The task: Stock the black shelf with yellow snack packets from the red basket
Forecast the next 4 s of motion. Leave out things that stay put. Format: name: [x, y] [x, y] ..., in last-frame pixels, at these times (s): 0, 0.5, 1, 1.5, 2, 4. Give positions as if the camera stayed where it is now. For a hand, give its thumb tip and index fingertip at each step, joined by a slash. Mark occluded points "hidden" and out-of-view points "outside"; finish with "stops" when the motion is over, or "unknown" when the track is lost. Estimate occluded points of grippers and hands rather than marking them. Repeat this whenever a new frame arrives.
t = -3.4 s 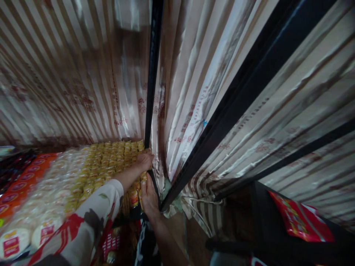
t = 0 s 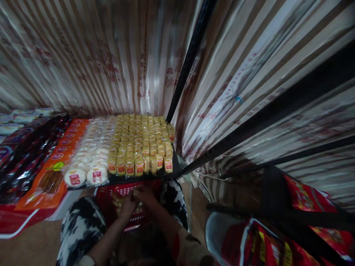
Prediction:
yellow snack packet: hidden [132, 196] [141, 191] [161, 150] [176, 135] [175, 133]
left hand: [138, 198]/[138, 194] [136, 201]/[133, 198] [145, 191]/[142, 190] [164, 150]/[158, 145] [178, 138]/[178, 133] [177, 138]/[178, 136]
right hand: [135, 190]/[133, 194] [140, 195]/[135, 193] [146, 190]/[141, 188] [176, 161]/[177, 153] [171, 155]/[171, 149] [178, 147]/[171, 145]

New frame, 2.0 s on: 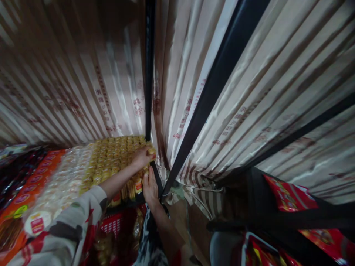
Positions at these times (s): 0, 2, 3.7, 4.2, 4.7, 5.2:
left hand: [153, 155]/[153, 150] [153, 155]/[155, 153] [108, 236]/[112, 237] [111, 236]/[114, 239] [107, 243]/[112, 244] [101, 240]/[105, 229]
right hand: [146, 174]/[149, 167] [155, 164]/[151, 163] unknown

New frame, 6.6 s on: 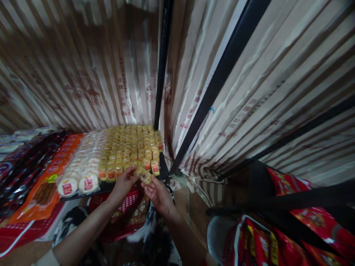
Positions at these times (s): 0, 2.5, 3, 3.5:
yellow snack packet: [144, 175] [161, 141] hidden hidden
left hand: [142, 174]/[138, 169] [163, 146]/[165, 144] [162, 146]/[164, 145] [151, 158]/[156, 157]
right hand: [151, 175]/[148, 177] [164, 152]/[161, 149] [163, 153]/[162, 149] [161, 153]/[158, 151]

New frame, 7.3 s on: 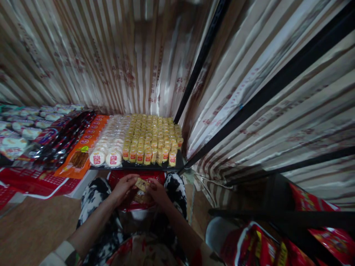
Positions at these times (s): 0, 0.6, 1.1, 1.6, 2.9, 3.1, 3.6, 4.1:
yellow snack packet: [142, 185] [153, 173] [163, 161] [183, 139] [181, 141] stops
left hand: [139, 178]/[139, 178] [150, 172]/[151, 162] [161, 156]/[159, 153] [183, 138]/[186, 134] [184, 142]/[185, 140] [181, 147]/[184, 146] [169, 173]/[174, 172] [170, 171]/[174, 163]
right hand: [146, 186]/[146, 180] [159, 177]/[157, 174] [172, 168]/[172, 161] [173, 156]/[177, 150] [182, 152]/[181, 147] [182, 152]/[181, 148] [175, 170]/[173, 164] [176, 162]/[173, 159]

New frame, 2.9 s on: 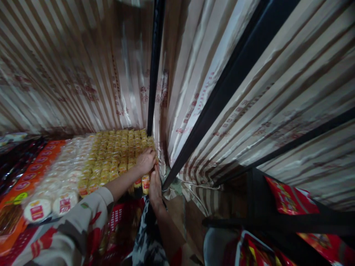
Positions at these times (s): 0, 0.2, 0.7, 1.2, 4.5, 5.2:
yellow snack packet: hidden hidden hidden hidden [105, 225] [138, 200]
left hand: [156, 158]/[158, 155] [149, 168]/[154, 165] [140, 205]/[148, 200] [144, 199]/[148, 186] [102, 219]/[100, 217] [136, 202]/[138, 189]
right hand: [155, 171]/[155, 164] [154, 172]/[155, 165] [147, 199]/[147, 188] [148, 186]/[147, 181] [108, 218]/[109, 222] unknown

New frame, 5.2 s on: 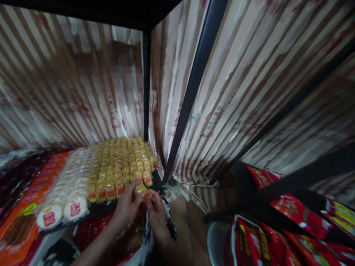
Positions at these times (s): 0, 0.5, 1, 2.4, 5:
yellow snack packet: [143, 193] [144, 166] [155, 166] [154, 167] [157, 165]
left hand: [141, 194]/[141, 185] [144, 167]/[144, 161] [155, 167]/[158, 162] [155, 164]/[155, 161] [116, 225]/[113, 222]

